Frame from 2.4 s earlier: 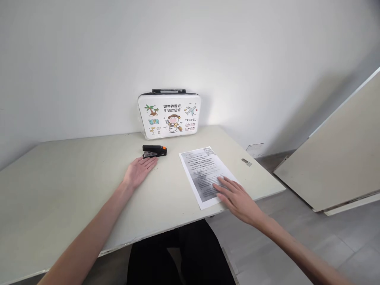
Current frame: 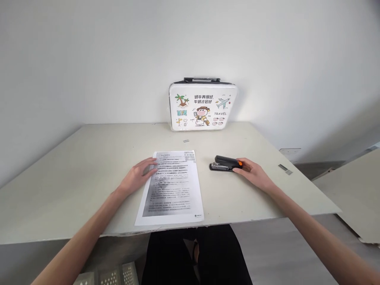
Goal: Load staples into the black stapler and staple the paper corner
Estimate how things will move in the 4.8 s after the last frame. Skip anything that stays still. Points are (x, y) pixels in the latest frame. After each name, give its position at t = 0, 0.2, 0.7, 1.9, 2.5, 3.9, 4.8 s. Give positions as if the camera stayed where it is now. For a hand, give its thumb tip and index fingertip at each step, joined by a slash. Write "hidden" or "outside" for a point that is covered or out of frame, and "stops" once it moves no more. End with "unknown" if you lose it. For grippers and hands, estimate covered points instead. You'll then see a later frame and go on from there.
black stapler with orange button: (226, 164) (238, 175) (244, 174) (243, 173) (244, 172) (248, 173) (248, 173)
left hand: (157, 170)/(158, 165) (158, 169)/(159, 164) (165, 166)/(165, 163) (199, 156)/(196, 154) (195, 140)/(196, 141) (212, 172)/(221, 172) (216, 174)/(219, 172)
right hand: (235, 169)/(234, 163) (247, 179)/(244, 173) (259, 167)/(246, 167) (248, 175)/(245, 171) stops

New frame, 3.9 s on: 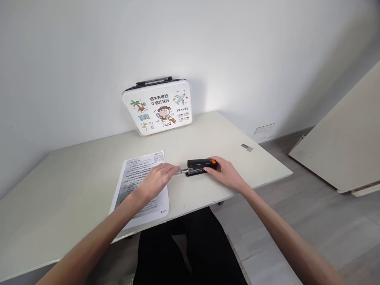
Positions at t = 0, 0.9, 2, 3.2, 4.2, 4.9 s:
black stapler with orange button: (201, 166) (201, 167) (201, 167) (199, 172) (201, 172) (195, 174)
printed paper sheets: (141, 188) (141, 188) (141, 188) (141, 188) (161, 208) (155, 215)
left hand: (171, 173)/(181, 170) (176, 173)/(181, 171) (177, 175)/(178, 172) (173, 164)/(172, 162) (165, 165)/(164, 165) (177, 196)/(185, 185)
right hand: (206, 167)/(207, 163) (206, 167)/(207, 162) (206, 168)/(207, 163) (203, 173)/(204, 169) (203, 174)/(204, 169) (188, 158)/(189, 163)

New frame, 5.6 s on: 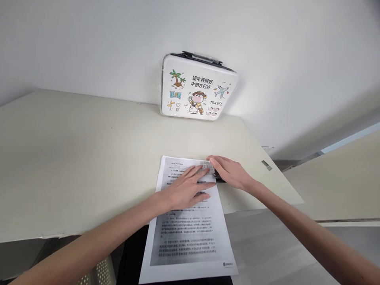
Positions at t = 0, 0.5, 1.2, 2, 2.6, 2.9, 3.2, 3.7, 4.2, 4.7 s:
black stapler with orange button: (218, 175) (217, 176) (232, 172) (249, 168) (274, 173) (276, 173) (240, 171) (195, 159) (193, 158) (193, 153)
printed paper sheets: (188, 214) (189, 215) (188, 215) (179, 209) (232, 155) (244, 155) (241, 159) stops
left hand: (209, 197)/(217, 186) (210, 196)/(218, 186) (208, 195)/(217, 184) (167, 216)/(180, 192) (230, 165)/(230, 152) (237, 152)/(233, 145) (200, 142)/(196, 141) (176, 139)/(175, 142) (168, 132)/(169, 139) (167, 139)/(177, 142)
right hand: (213, 159)/(207, 165) (212, 161)/(207, 166) (212, 159)/(205, 157) (250, 174)/(248, 170) (273, 180)/(269, 175) (275, 180)/(270, 173) (239, 176)/(237, 171) (200, 158)/(199, 153) (203, 157)/(199, 154) (206, 160)/(197, 157)

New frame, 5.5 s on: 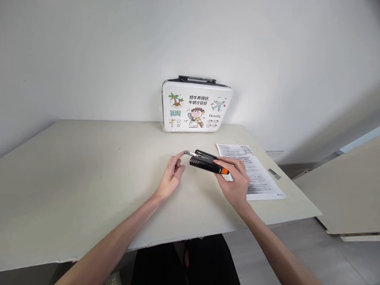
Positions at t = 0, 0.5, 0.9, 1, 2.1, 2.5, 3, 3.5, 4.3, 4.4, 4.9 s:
black stapler with orange button: (208, 162) (190, 151) (167, 146) (166, 147) (167, 142) stops
printed paper sheets: (248, 170) (248, 170) (248, 170) (248, 170) (248, 170) (248, 170) (248, 170) (246, 172) (175, 202) (171, 204) (172, 206)
short strip of staples: hidden hidden (162, 165) (161, 164) (287, 175) (290, 178) (305, 187) stops
left hand: (186, 167)/(188, 155) (171, 158)/(172, 157) (161, 157)/(168, 156) (160, 157)/(167, 154) (167, 204)/(167, 203) (164, 206)/(162, 201) (159, 207)/(160, 203) (159, 209)/(160, 205) (153, 212)/(157, 196) (148, 210)/(153, 199) (171, 142)/(168, 138)
right hand: (220, 168)/(214, 162) (191, 154)/(195, 149) (168, 148)/(171, 144) (173, 145)/(173, 142) (282, 178)/(280, 177) (285, 180)/(282, 177) (291, 182)/(287, 177) (247, 190)/(239, 179) (242, 186)/(234, 183) (248, 184)/(238, 184) (244, 186)/(236, 187)

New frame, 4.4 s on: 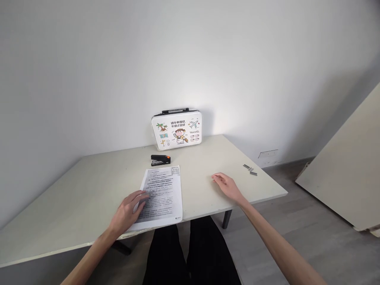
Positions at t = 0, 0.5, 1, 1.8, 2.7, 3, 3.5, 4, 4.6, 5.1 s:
black stapler with orange button: (160, 160) (162, 159) (184, 165) (209, 185) (209, 184) (209, 183) (209, 187) stops
left hand: (145, 203)/(150, 198) (162, 158)/(160, 156) (181, 165)/(181, 161) (174, 188)/(173, 178) (200, 187)/(197, 186) (190, 187)/(188, 187) (163, 195)/(164, 185) (139, 197)/(141, 185) (141, 202)/(143, 190) (141, 200)/(143, 189)
right hand: (215, 177)/(212, 180) (213, 179)/(211, 183) (214, 177)/(212, 182) (218, 175)/(214, 178) (209, 186)/(209, 181) (209, 185)/(209, 181) (250, 175)/(258, 167) (223, 162)/(225, 157) (161, 165)/(157, 165) (195, 173)/(193, 172)

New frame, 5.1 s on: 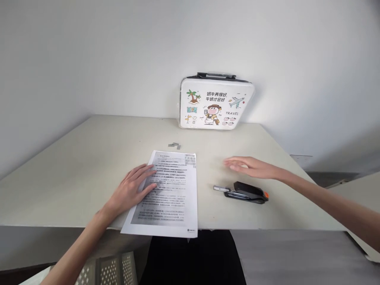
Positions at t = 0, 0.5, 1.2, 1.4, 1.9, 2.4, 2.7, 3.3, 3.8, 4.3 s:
black stapler with orange button: (247, 192) (249, 190) (229, 167) (208, 148) (189, 140) stops
printed paper sheets: (167, 191) (167, 191) (173, 191) (177, 190) stops
left hand: (155, 185)/(157, 171) (212, 201)/(211, 184) (163, 178)/(163, 163) (152, 183)/(152, 168) (152, 182)/(152, 168) (154, 178)/(154, 168) (157, 176)/(156, 167) (156, 176)/(155, 168) (154, 176)/(154, 167) (153, 171)/(152, 164)
right hand: (232, 168)/(224, 164) (253, 195)/(245, 185) (233, 170)/(232, 164) (210, 151)/(210, 146) (192, 145)/(193, 138) (251, 186)/(245, 177) (253, 188)/(247, 180) (253, 188)/(246, 182) stops

